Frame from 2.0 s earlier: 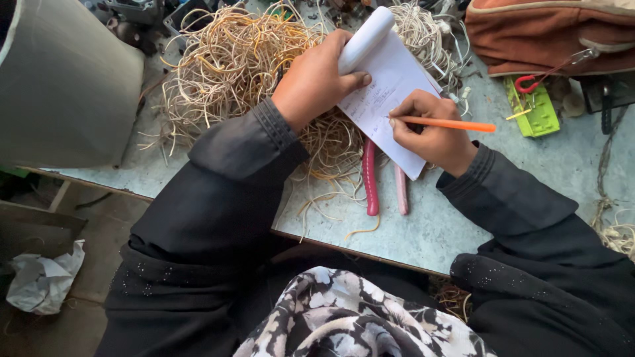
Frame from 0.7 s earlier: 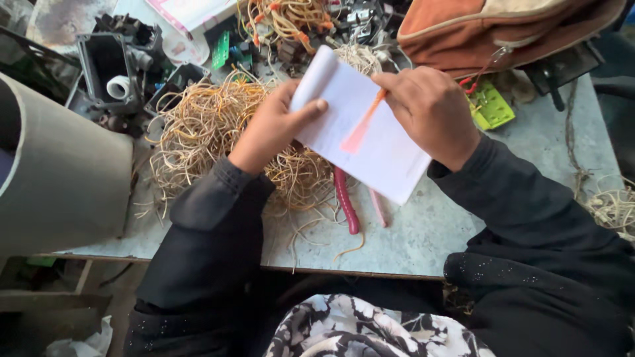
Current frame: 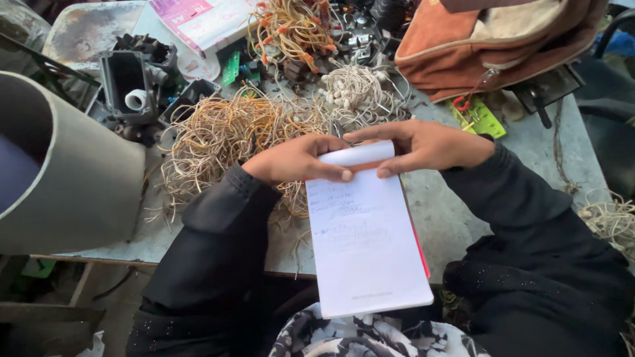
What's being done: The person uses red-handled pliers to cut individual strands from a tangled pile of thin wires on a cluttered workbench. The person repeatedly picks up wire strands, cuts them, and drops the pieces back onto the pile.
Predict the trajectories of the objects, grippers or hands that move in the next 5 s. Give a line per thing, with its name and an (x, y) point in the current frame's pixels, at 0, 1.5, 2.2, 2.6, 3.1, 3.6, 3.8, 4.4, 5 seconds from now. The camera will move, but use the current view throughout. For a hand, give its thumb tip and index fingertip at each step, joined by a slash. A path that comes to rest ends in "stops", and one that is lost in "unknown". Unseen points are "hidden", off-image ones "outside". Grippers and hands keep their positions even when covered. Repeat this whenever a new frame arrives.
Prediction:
white paper notepad: (365, 228) hidden hidden hidden hidden hidden hidden outside outside
orange pen: (363, 167) hidden hidden hidden hidden hidden hidden outside outside
red-handled pliers: (358, 203) (358, 203) (369, 163) (426, 115) (419, 133) (479, 113) (522, 107) (435, 121) (361, 184)
left hand: (347, 177)/(353, 158) (308, 81)/(303, 66) (328, 118)/(327, 100) (327, 119)/(328, 104) (333, 274)/(342, 282) (368, 194)/(372, 184) (399, 180)/(399, 168) (389, 123)/(384, 111) (320, 86)/(323, 79)
right hand: (377, 174)/(349, 137) (347, 55)/(348, 39) (393, 162)/(390, 155) (447, 113)/(432, 109) (448, 136)/(424, 127) (473, 113)/(473, 136) (462, 115)/(450, 118) (402, 153)/(394, 139) (361, 187)/(351, 176)

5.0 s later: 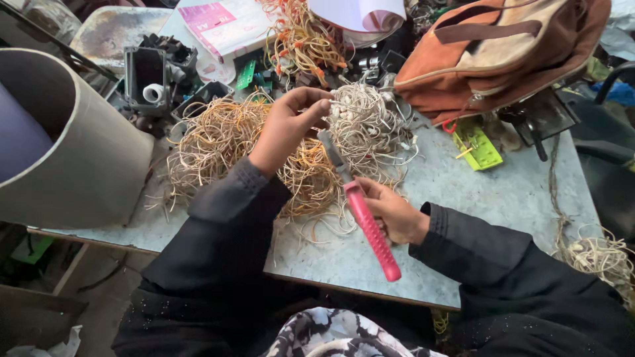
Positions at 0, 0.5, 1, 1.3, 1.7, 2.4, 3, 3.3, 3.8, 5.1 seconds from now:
red-handled pliers: (355, 196) (367, 173) (367, 165) (356, 171) (354, 150) (347, 156) (333, 164) (336, 161) (344, 154) (356, 161)
short white wire strand: (332, 100) (333, 111) (332, 103) (325, 98) hidden hidden (317, 84) (329, 91) (344, 103) (345, 116)
left hand: (325, 103)/(329, 98) (325, 109)/(332, 106) (320, 101)/(325, 100) (309, 95)/(318, 96) (336, 118)/(343, 120) (336, 120)/(345, 120) (309, 88)/(315, 74) (323, 96)/(326, 83) (337, 113)/(339, 98) (342, 122)/(347, 113)
right hand: (355, 199)/(347, 189) (376, 169)/(364, 199) (368, 170)/(360, 189) (371, 173)/(361, 170) (371, 177)/(370, 164) (360, 180)/(347, 171) (372, 191)/(346, 170) (378, 182)/(347, 169) (382, 170)/(355, 160) (361, 182)/(351, 181)

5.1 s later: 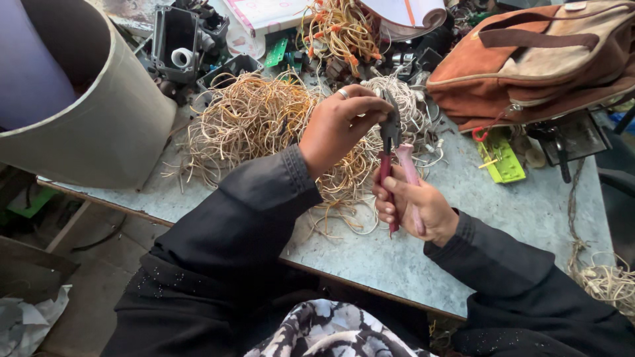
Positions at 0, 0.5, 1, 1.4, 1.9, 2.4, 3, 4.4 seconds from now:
red-handled pliers: (395, 159) (389, 161) (388, 161) (380, 173) (374, 174) (375, 171) (378, 167) (381, 165)
short white wire strand: hidden hidden hidden hidden hidden hidden (382, 77) (377, 121)
left hand: (383, 116)/(390, 108) (369, 88)/(369, 74) (45, 63)/(25, 36) (345, 67)/(356, 51) (385, 110)/(373, 108) (372, 113)/(376, 99) (374, 77)/(381, 62) (373, 120)/(375, 113)
right hand: (390, 181)/(379, 179) (385, 177)/(367, 174) (383, 182)/(362, 173) (376, 197)/(356, 175) (376, 198)/(354, 176) (378, 195)/(356, 174) (382, 183)/(358, 168) (387, 181)/(360, 166)

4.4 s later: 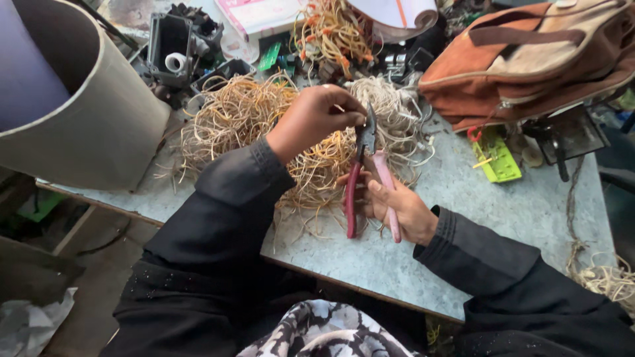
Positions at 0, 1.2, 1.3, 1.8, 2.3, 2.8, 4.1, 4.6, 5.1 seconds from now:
short white wire strand: (364, 122) (364, 100) hidden hidden hidden hidden hidden hidden hidden
short white wire strand: hidden hidden hidden hidden hidden hidden (364, 70) (368, 102) (374, 122)
left hand: (360, 120)/(363, 113) (359, 101)/(358, 96) (355, 92)/(354, 88) (43, 85)/(18, 65) (317, 84)/(314, 71) (345, 97)/(356, 85) (361, 73)/(361, 58) (364, 102)/(362, 94) (368, 119)/(367, 113)
right hand: (373, 181)/(349, 167) (372, 175)/(359, 171) (372, 174)/(356, 167) (374, 178)/(350, 166) (370, 190)/(348, 171) (369, 186)/(345, 168) (370, 183)/(348, 165) (373, 182)/(353, 159) (375, 183)/(357, 155)

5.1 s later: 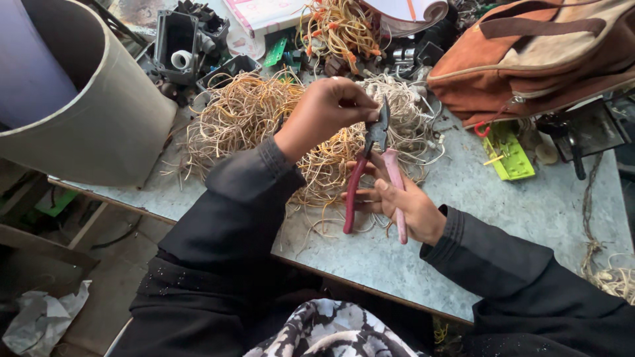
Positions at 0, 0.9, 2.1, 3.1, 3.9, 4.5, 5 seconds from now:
red-handled pliers: (377, 164) (379, 161) (382, 169) (374, 175) (371, 175) (382, 165) (375, 168)
short white wire strand: hidden hidden hidden hidden (390, 78) (377, 80) (371, 89)
left hand: (373, 114)/(372, 108) (375, 114)/(378, 105) (3, 93)/(12, 71) (383, 113)/(394, 94) (390, 87)/(392, 75) (377, 87)/(381, 67) (366, 88)/(367, 76)
right hand: (380, 180)/(362, 151) (386, 181)/(355, 156) (379, 188)/(356, 174) (378, 197)/(354, 177) (376, 197)/(351, 178) (385, 184)/(362, 171) (381, 188)/(360, 157)

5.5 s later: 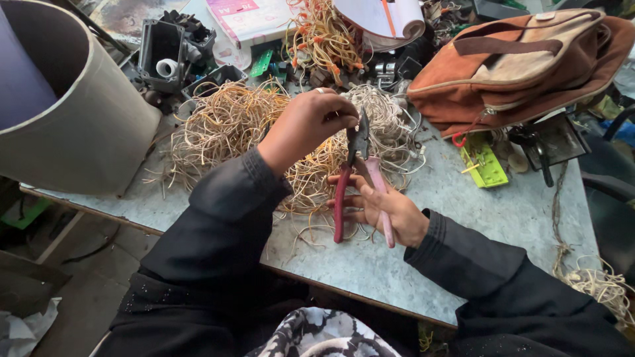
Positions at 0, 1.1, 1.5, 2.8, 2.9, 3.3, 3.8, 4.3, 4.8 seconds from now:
red-handled pliers: (359, 172) (364, 172) (364, 172) (364, 173) (364, 171) (357, 180) stops
left hand: (353, 123)/(355, 114) (351, 129)/(355, 121) (353, 127)/(356, 118) (351, 111)/(349, 102) (340, 92)/(335, 79) (9, 88)/outside (317, 77)/(328, 81) (351, 93)/(356, 82) (355, 82)/(351, 77)
right hand: (365, 185)/(338, 174) (365, 190)/(353, 158) (362, 194)/(353, 158) (364, 184)/(349, 185) (367, 186)/(348, 181) (360, 192)/(336, 179) (360, 204)/(338, 184) (364, 196)/(340, 178) (364, 194)/(339, 180)

